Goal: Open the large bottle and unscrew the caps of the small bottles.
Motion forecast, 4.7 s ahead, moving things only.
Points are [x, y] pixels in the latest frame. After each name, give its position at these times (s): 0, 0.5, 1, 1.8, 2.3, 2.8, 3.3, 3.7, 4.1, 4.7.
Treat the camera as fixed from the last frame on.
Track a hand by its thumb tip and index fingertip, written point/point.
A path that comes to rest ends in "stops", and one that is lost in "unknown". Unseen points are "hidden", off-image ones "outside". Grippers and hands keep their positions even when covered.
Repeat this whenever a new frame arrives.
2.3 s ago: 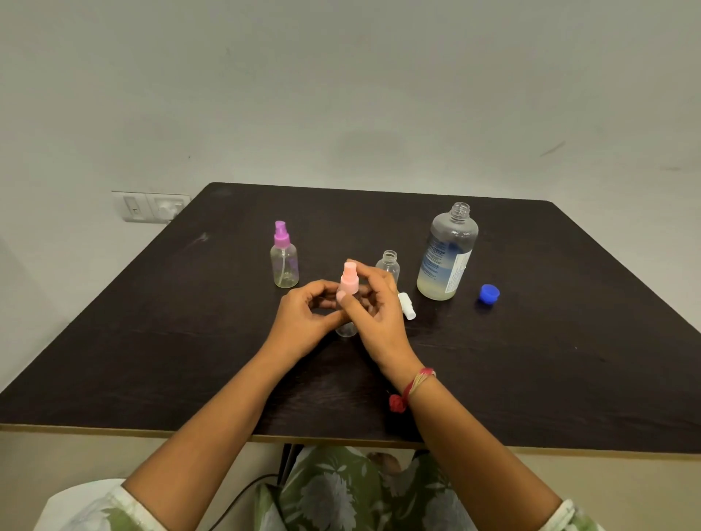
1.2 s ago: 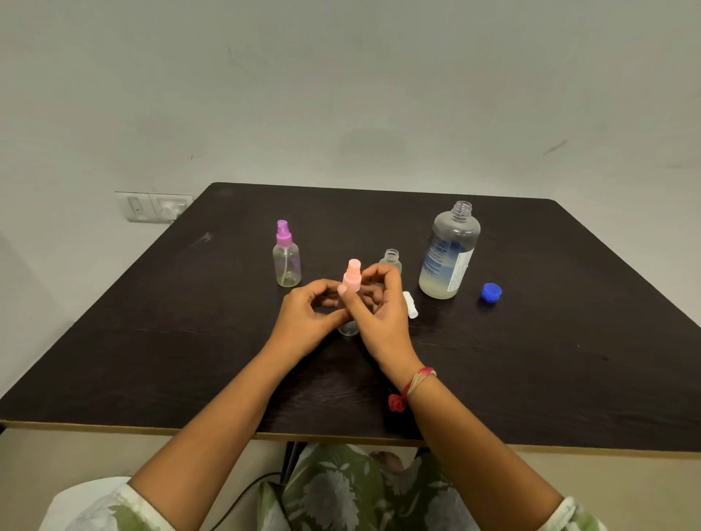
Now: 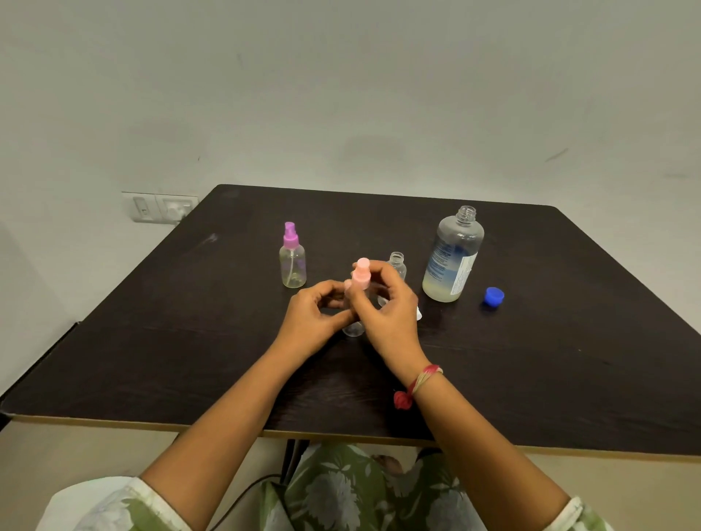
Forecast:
pink spray cap: [361, 274] [412, 273] [394, 322] [374, 321] [359, 325] stops
small clear cylindrical bottle: [354, 313] [349, 304] [345, 298] [346, 295] stops
purple spray cap: [290, 234] [290, 234] [290, 234] [290, 234] [290, 234] [289, 237] [311, 285] [331, 299] stops
small rounded yellowish bottle: [292, 265] [292, 265] [292, 265] [292, 265] [292, 265] [291, 267] [313, 322] [329, 335] stops
left hand: [358, 312]/[358, 290] [364, 307]/[355, 285] [358, 304]/[347, 281] [357, 308]/[342, 284] [306, 276]/[287, 257] [308, 267]/[288, 258] [330, 329]/[317, 306] [348, 349]/[337, 314] [349, 350]/[338, 319] [343, 346]/[339, 318]
right hand: [349, 282]/[354, 269] [392, 268]/[403, 264] [383, 320]/[379, 315] [363, 320]/[370, 313] [363, 314]/[368, 311] [360, 317]/[362, 316] [343, 313]/[352, 303] [321, 304]/[339, 292] [325, 309]/[335, 290] [321, 317]/[337, 271]

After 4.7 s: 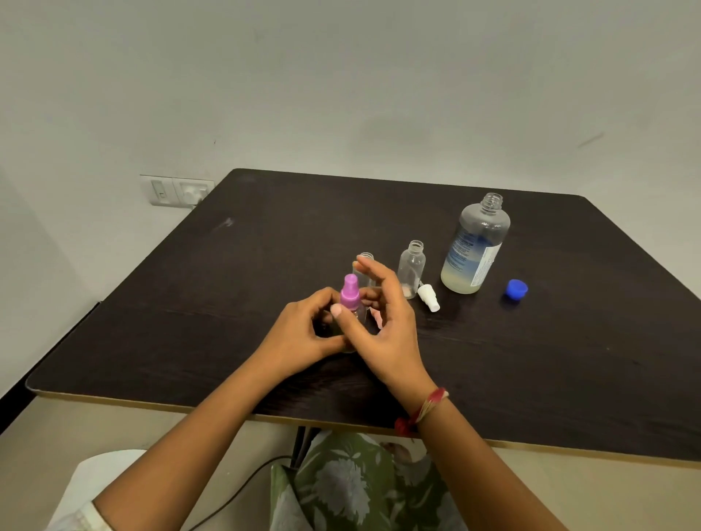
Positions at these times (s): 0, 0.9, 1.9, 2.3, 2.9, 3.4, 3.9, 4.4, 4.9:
purple spray cap: [349, 291] [349, 288] [349, 286] [350, 290] [350, 289] [350, 288] [346, 288] [395, 268] [396, 278]
small rounded yellowish bottle: [347, 326] [347, 325] [348, 324] [349, 326] [349, 325] [349, 324] [347, 326] [347, 320] [328, 304]
left hand: [359, 335]/[355, 307] [358, 335]/[354, 304] [361, 337]/[355, 304] [361, 337]/[355, 307] [355, 336]/[354, 308] [351, 334]/[352, 307] [361, 339]/[356, 300] [365, 339]/[352, 310] [346, 320]/[336, 293]
right hand: [338, 305]/[355, 258] [339, 306]/[355, 262] [346, 307]/[361, 254] [350, 310]/[369, 250] [339, 308]/[377, 241] [334, 311]/[368, 246] [340, 299]/[347, 251] [370, 278]/[389, 247] [372, 283]/[388, 263]

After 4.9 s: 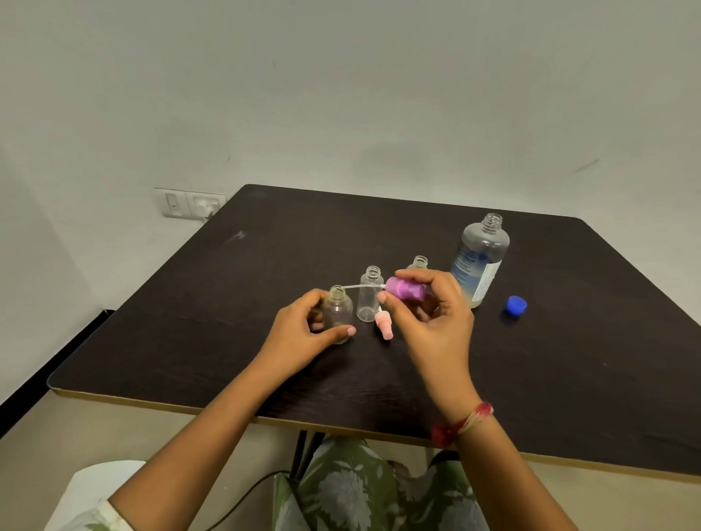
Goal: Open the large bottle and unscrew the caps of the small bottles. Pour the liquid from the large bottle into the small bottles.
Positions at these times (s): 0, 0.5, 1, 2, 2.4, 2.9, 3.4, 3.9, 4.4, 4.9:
purple spray cap: [404, 289] [348, 307] hidden hidden [315, 299] stops
small rounded yellowish bottle: [337, 314] [298, 274] stops
small clear slim bottle: [415, 281] [415, 281] [415, 281] [415, 281] [415, 281] [415, 281] [415, 281] [415, 281] [415, 281] [432, 284]
left hand: [354, 329]/[344, 304] [312, 287]/[300, 269] [311, 285]/[297, 260] [309, 288]/[289, 251] [307, 285]/[286, 244] [376, 289]/[365, 256] [469, 299]/[456, 260] [455, 266]/[422, 226] [436, 273]/[420, 242] [451, 278]/[447, 255]
right hand: [382, 294]/[397, 275] [344, 314]/[342, 298] [334, 329]/[337, 311] [322, 324]/[323, 297] [312, 316]/[318, 291] [464, 282]/[485, 255] [496, 277]/[528, 255] [452, 262]/[499, 232] [450, 266]/[490, 236] [467, 258]/[507, 235]

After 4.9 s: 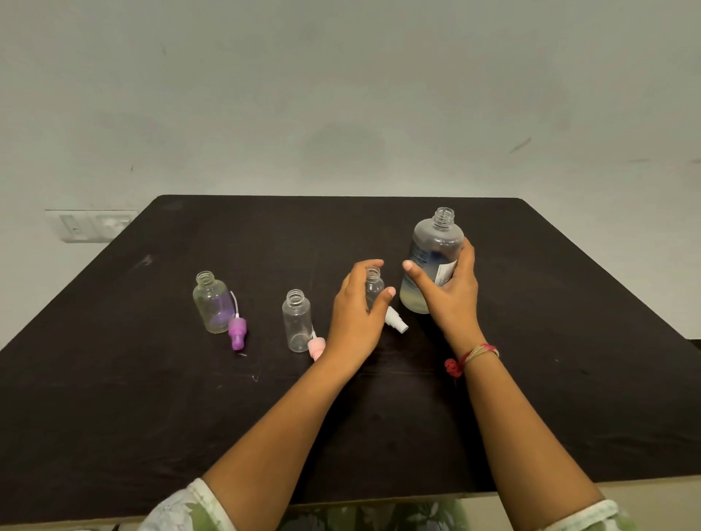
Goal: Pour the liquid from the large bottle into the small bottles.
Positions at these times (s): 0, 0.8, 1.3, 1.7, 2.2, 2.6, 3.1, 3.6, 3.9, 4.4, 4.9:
white spray cap: [395, 320] [395, 320] [395, 320] [395, 320] [396, 333] [409, 336] [430, 333] [420, 332] stops
left hand: [390, 287]/[384, 262] [384, 278]/[385, 266] [386, 276]/[384, 272] [387, 276]/[384, 270] [397, 280]/[395, 274] [395, 279]/[394, 271] stops
right hand: [405, 263]/[446, 231] [400, 266]/[441, 230] [410, 272]/[441, 232] [409, 263]/[446, 232] [400, 268]/[430, 237] [408, 271]/[443, 231] [412, 272]/[432, 226] [410, 279]/[429, 230] [417, 282]/[429, 233] [425, 281]/[426, 233] [428, 277]/[427, 234]

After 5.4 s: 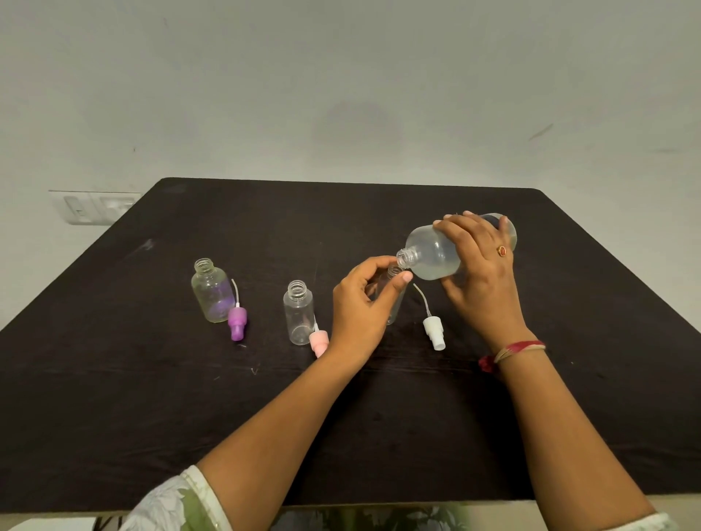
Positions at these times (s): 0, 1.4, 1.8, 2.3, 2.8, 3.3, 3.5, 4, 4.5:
right hand: [439, 267]/[440, 222] [443, 266]/[442, 222] [444, 265]/[442, 221] [443, 265]/[442, 221] [441, 268]/[441, 221] [426, 258]/[471, 217] [436, 246]/[487, 218] [437, 245]/[479, 217] [416, 262]/[466, 221]

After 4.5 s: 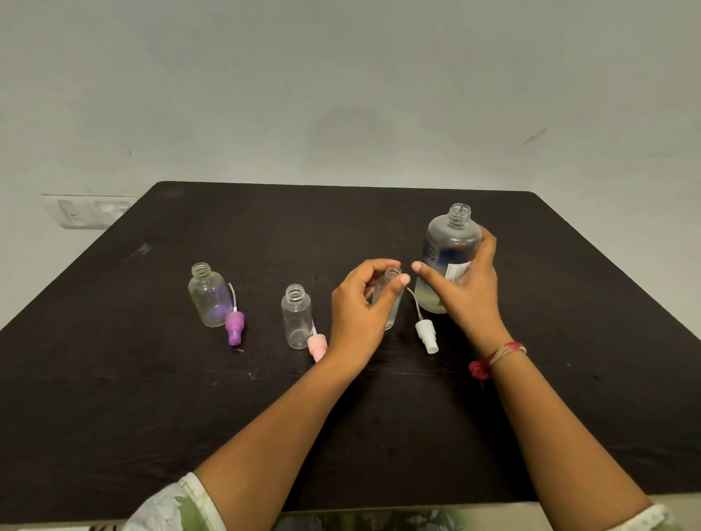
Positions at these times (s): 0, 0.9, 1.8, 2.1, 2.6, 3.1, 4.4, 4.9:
large bottle with blue label: [449, 259] [448, 249] [452, 251] [456, 249] [458, 247] stops
right hand: [413, 265]/[462, 224] [440, 274]/[445, 218] [447, 279]/[432, 227] [448, 277]/[433, 226] [452, 272]/[435, 224] [453, 272]/[436, 223] [454, 272]/[436, 224] [434, 263]/[475, 215]

